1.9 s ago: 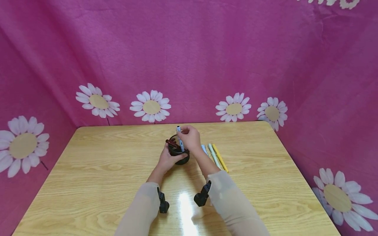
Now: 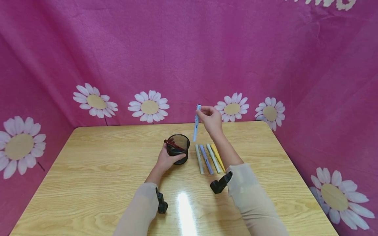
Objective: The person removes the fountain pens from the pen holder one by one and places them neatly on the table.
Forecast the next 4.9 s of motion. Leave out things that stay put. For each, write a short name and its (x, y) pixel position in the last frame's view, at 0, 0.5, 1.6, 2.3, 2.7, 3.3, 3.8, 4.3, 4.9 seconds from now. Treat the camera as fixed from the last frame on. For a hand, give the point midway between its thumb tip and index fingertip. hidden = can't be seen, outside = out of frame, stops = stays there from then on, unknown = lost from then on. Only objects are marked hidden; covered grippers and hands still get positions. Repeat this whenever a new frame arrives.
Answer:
light blue fountain pen: (197, 123) (205, 126) (219, 135) (228, 142) (231, 147) (230, 153) (226, 155) stops
right hand: (200, 110) (207, 113) (219, 121) (228, 128) (230, 133) (229, 139) (224, 141) (222, 141) (221, 143)

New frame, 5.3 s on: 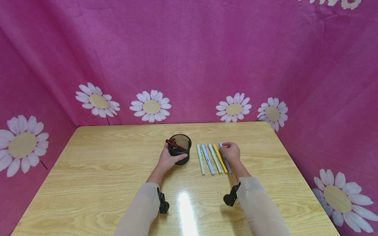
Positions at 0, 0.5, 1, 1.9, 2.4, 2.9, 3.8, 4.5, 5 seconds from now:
right hand: (222, 144) (222, 146) (222, 143) (210, 135) (200, 135) (191, 135) (179, 139) (174, 142) (174, 142)

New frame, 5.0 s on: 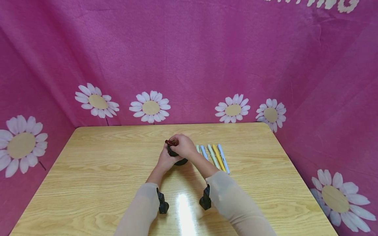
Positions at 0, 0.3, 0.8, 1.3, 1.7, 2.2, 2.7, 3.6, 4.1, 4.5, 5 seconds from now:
dark red fountain pen: (170, 144) (171, 144) (174, 141) (179, 137) (181, 135) (188, 128) (198, 127) (219, 135) (227, 140) (230, 148) (230, 155)
right hand: (174, 143) (174, 144) (175, 140) (180, 131) (183, 126) (190, 119) (200, 117) (219, 124) (226, 129) (229, 137) (227, 144)

